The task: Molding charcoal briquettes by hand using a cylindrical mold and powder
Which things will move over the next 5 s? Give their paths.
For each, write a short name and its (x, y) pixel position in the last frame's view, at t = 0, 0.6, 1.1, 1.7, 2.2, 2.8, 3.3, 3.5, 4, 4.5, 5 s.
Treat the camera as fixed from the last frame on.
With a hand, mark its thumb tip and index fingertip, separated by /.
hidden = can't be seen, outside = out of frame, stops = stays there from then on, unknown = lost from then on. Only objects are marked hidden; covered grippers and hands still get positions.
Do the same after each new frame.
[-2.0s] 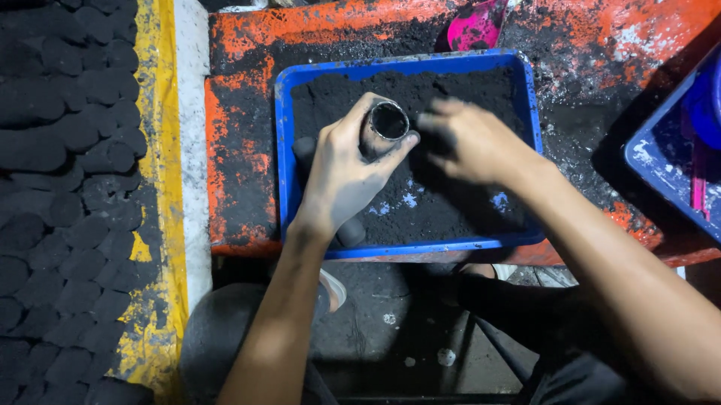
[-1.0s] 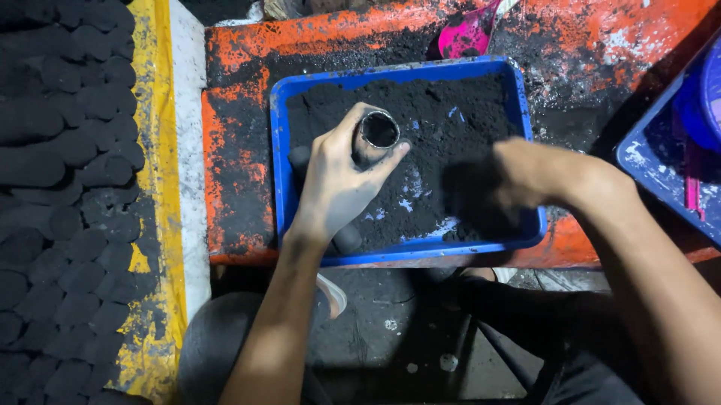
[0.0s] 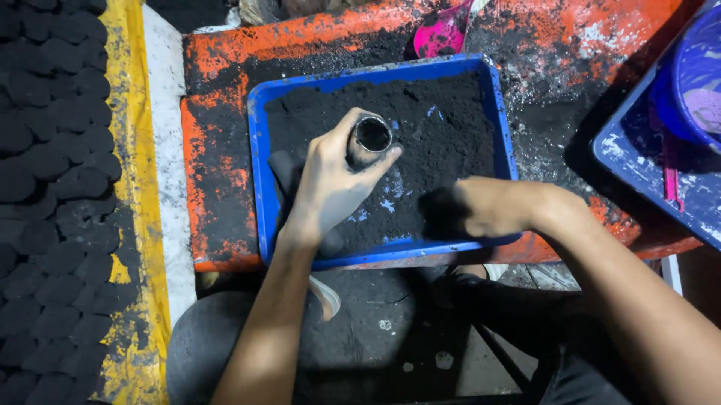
cylindrical metal mold tube: (370, 141) (367, 140) (367, 142) (358, 146) (361, 144) (385, 147) (405, 146) (418, 176) (371, 145) (362, 132) (412, 148)
left hand: (399, 149)/(376, 144) (396, 149)/(375, 143) (394, 154)/(382, 130) (384, 154)/(377, 135) (384, 156)/(375, 130) (412, 162)/(395, 139) (437, 168)/(416, 145) (451, 199)/(427, 172) (408, 158)/(393, 136) (398, 131)/(383, 124) (429, 160)/(425, 149)
right hand: (478, 224)/(467, 223) (484, 222)/(497, 226) (402, 192)/(414, 109) (406, 153)/(397, 114) (420, 110)/(420, 89) (420, 100)/(416, 91) (440, 132)/(440, 122) (436, 164)/(440, 115) (376, 175)/(383, 125) (402, 102)/(409, 93) (457, 40)/(443, 83)

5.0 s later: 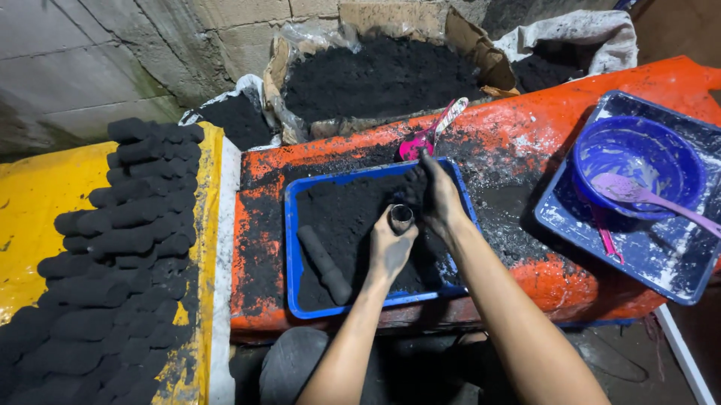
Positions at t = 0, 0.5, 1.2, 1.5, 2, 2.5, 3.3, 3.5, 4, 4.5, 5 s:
cylindrical metal mold tube: (401, 218) (399, 218) (386, 222) (393, 225) stops
left hand: (414, 226)/(410, 218) (410, 229)/(408, 239) (403, 237)/(385, 220) (407, 238)/(394, 217) (404, 239)/(394, 216) (408, 236)/(394, 218) (398, 238)/(395, 226) (406, 240)/(396, 225) (411, 242)/(398, 225) (410, 237)/(400, 226) (410, 236)/(400, 228)
right hand: (418, 150)/(413, 173) (418, 145)/(393, 168) (428, 240)/(421, 204) (403, 281)/(409, 242) (389, 301)/(388, 290) (423, 207)/(424, 212) (433, 186)/(429, 166) (424, 219)/(418, 194) (434, 278)/(444, 254) (393, 284)/(395, 268) (412, 258)/(420, 261)

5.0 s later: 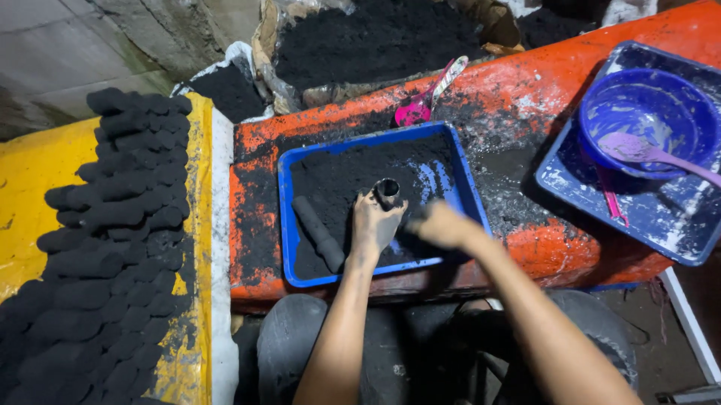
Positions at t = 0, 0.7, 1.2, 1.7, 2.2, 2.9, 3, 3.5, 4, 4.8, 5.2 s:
right hand: (408, 224)/(417, 228) (420, 112)/(384, 139) (404, 171)/(399, 158) (424, 227)/(406, 215) (402, 178)/(401, 174) (420, 173)/(417, 144) (418, 188)/(415, 168) (421, 266)/(414, 241) (457, 269)/(453, 249) (446, 249)/(466, 246) (456, 137)/(451, 153)

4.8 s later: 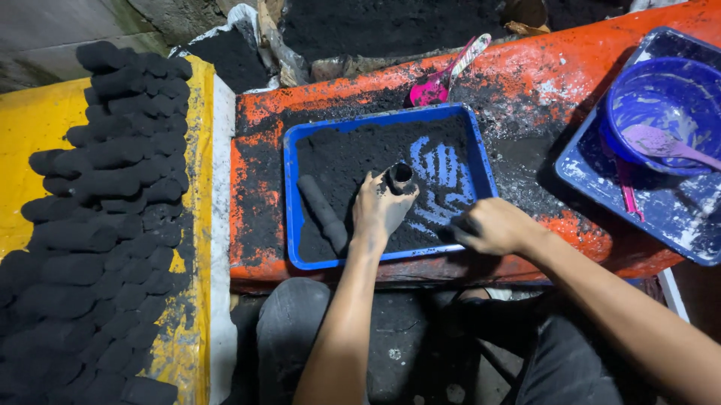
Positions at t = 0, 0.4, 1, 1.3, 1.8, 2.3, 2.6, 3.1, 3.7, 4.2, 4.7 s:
left hand: (413, 191)/(398, 186) (412, 187)/(395, 173) (411, 184)/(389, 167) (404, 183)/(391, 169) (397, 183)/(391, 172) (405, 189)/(390, 168) (404, 194)/(385, 168) (403, 195)/(391, 170) (407, 195)/(393, 178) (414, 191)/(399, 173) (405, 191)/(397, 181)
right hand: (456, 237)/(477, 235) (477, 120)/(470, 137) (446, 96)/(429, 129) (428, 87)/(427, 131) (408, 96)/(388, 130) (404, 193)/(392, 170) (408, 244)/(399, 238) (393, 250)/(391, 238) (456, 118)/(450, 146) (453, 98)/(433, 122) (424, 107)/(400, 137)

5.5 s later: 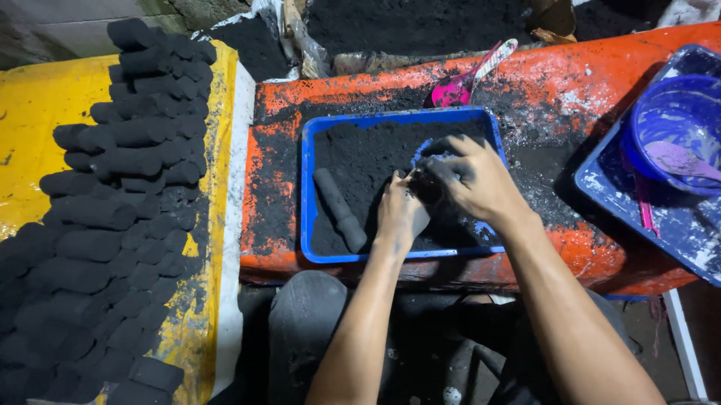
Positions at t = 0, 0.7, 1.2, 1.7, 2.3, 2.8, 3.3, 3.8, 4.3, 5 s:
left hand: (413, 192)/(403, 174) (430, 194)/(422, 179) (432, 197)/(420, 185) (429, 203)/(421, 185) (427, 196)/(424, 188) (418, 195)/(416, 188) (428, 199)/(423, 182) (431, 192)/(427, 180) (425, 192)/(422, 188) (422, 191)/(417, 185)
right hand: (428, 166)/(434, 179) (453, 169)/(453, 129) (476, 227)/(471, 200) (459, 257)/(456, 237) (474, 259)/(475, 245) (473, 249)/(476, 242) (505, 130)/(493, 147) (476, 109)/(463, 132) (453, 110)/(429, 127) (442, 129)/(428, 145)

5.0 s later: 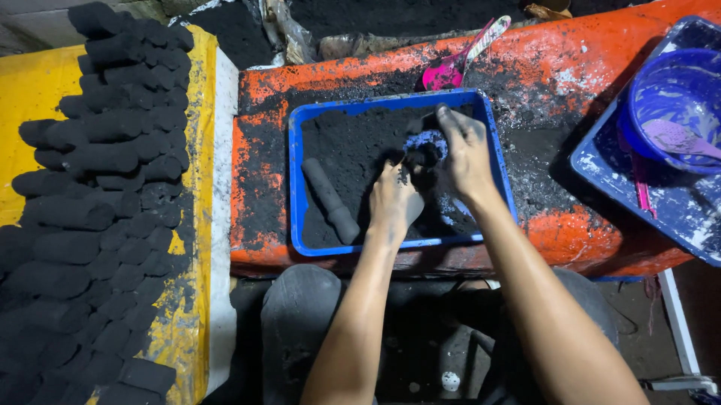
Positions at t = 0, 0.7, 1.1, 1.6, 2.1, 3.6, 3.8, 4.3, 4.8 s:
left hand: (413, 178)/(409, 172) (405, 179)/(409, 160) (405, 181)/(409, 162) (411, 182)/(416, 162) (409, 181)/(405, 155) (405, 182)/(418, 178) (403, 179)/(416, 176) (405, 176)/(412, 154) (402, 177)/(412, 170)
right hand: (431, 112)/(417, 129) (440, 155)/(440, 164) (426, 155)/(425, 156) (439, 155)/(436, 154) (441, 162)/(433, 163) (426, 173)/(443, 178) (423, 173)/(441, 176) (446, 146)/(445, 151) (435, 149)/(444, 174)

